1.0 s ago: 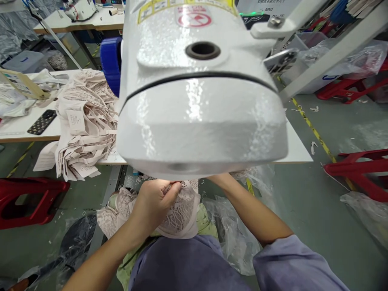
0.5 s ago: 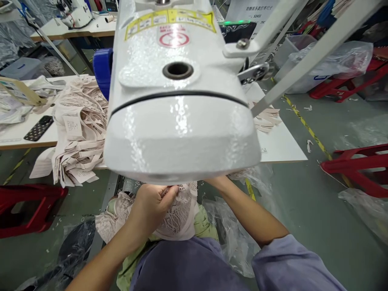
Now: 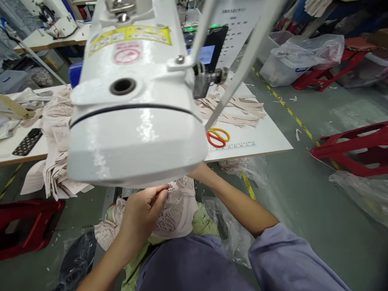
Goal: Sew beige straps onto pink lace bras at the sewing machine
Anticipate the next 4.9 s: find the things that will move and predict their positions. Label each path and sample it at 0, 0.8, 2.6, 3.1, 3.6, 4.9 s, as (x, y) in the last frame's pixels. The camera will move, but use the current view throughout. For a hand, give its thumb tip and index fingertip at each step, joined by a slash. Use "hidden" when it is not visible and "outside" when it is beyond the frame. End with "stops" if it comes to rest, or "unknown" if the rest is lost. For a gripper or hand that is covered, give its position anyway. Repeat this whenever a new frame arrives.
pink lace bra with beige strap: (177, 210) (176, 205) (182, 195) (171, 198) (173, 196) (185, 214)
left hand: (165, 191)/(170, 187) (160, 196)/(165, 194) (175, 197)/(173, 180) (159, 192)/(152, 182) (167, 191)/(151, 183) (168, 224)/(161, 208)

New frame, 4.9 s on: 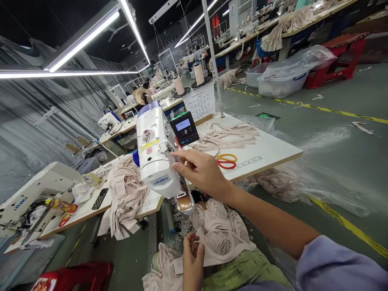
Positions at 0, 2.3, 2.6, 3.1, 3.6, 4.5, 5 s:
pink lace bra with beige strap: (217, 236) (204, 215) stops
thread snips on a red ribbon: hidden hidden (226, 223) (195, 217) (207, 210) (192, 195) (214, 211)
left hand: (200, 241)/(195, 233) (180, 209)/(181, 208) (182, 207)/(182, 206) (188, 214)/(189, 213) (178, 197)/(178, 204) (181, 195)/(180, 206) (194, 218)/(199, 212)

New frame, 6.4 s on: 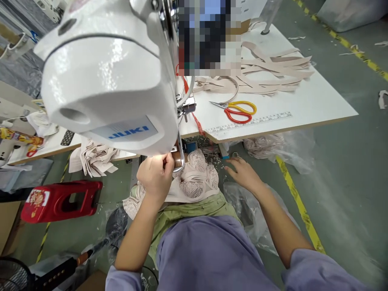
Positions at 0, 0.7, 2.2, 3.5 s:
pink lace bra with beige strap: (193, 183) (193, 183) (196, 183) (201, 199)
left hand: (166, 154)/(166, 166) (167, 152)/(164, 159) (187, 210)/(189, 209) (191, 195)/(185, 209)
right hand: (226, 166)/(226, 162) (212, 161)/(209, 157) unknown

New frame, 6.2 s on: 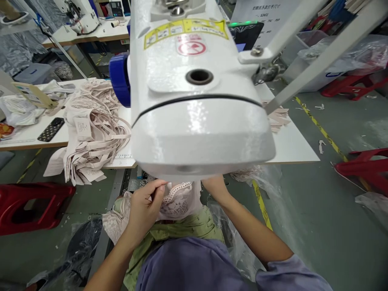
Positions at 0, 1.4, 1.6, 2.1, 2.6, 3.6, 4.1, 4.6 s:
pink lace bra with beige strap: (180, 200) (185, 206) (201, 226) (177, 240) (163, 231) (170, 220) (158, 210) (160, 221)
left hand: (160, 187)/(167, 184) (165, 190)/(162, 188) (175, 205)/(175, 202) (102, 183)/(103, 193) (44, 199)/(47, 204) (168, 229)/(168, 226) (163, 214)/(168, 207) (171, 236)/(174, 234)
right hand: (192, 159)/(189, 156) (187, 182)/(190, 175) (199, 202)/(196, 200) (198, 223)/(195, 223) (213, 210)/(215, 201) (181, 202)/(183, 207) (170, 214)/(170, 216) (178, 229)/(181, 229)

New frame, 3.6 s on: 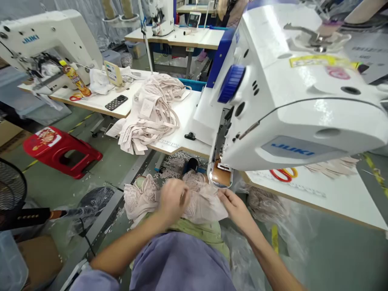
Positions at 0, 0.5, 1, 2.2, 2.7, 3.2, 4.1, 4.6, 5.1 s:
pink lace bra with beige strap: (201, 202) (193, 190) (196, 197) (203, 193) (204, 192) (208, 193) (213, 193) stops
left hand: (201, 206)/(199, 206) (200, 193)/(201, 192) (208, 211)/(207, 212) (211, 206)/(211, 200) (214, 205)/(211, 201) (218, 203)/(212, 207) (221, 204)/(217, 207) (223, 203)/(214, 206) (227, 195)/(217, 195)
right hand: (217, 193)/(214, 198) (205, 197)/(201, 199) (210, 211)/(212, 212) (218, 206)/(219, 209) (219, 209)/(221, 212) (222, 207)/(220, 208) (229, 206)/(230, 205) (227, 208)/(225, 208) (228, 200)/(225, 203)

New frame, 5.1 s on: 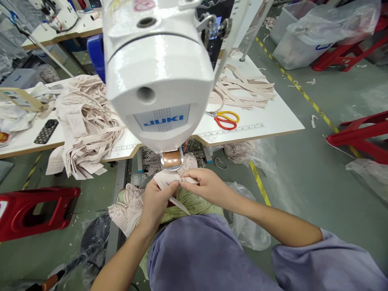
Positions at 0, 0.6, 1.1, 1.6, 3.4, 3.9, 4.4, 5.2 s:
pink lace bra with beige strap: (169, 181) (155, 168) (157, 163) (158, 164) (159, 169) (161, 168) (159, 167) (189, 184)
left hand: (179, 181)/(174, 184) (174, 207)/(160, 166) (166, 180)/(174, 165) (174, 179)/(175, 159) (174, 172)/(171, 155) (178, 174)/(174, 153) (175, 174)/(172, 153) (187, 207)/(182, 185)
right hand: (183, 184)/(183, 187) (181, 160)/(184, 165) (179, 158)/(182, 162) (178, 155)/(177, 159) unknown

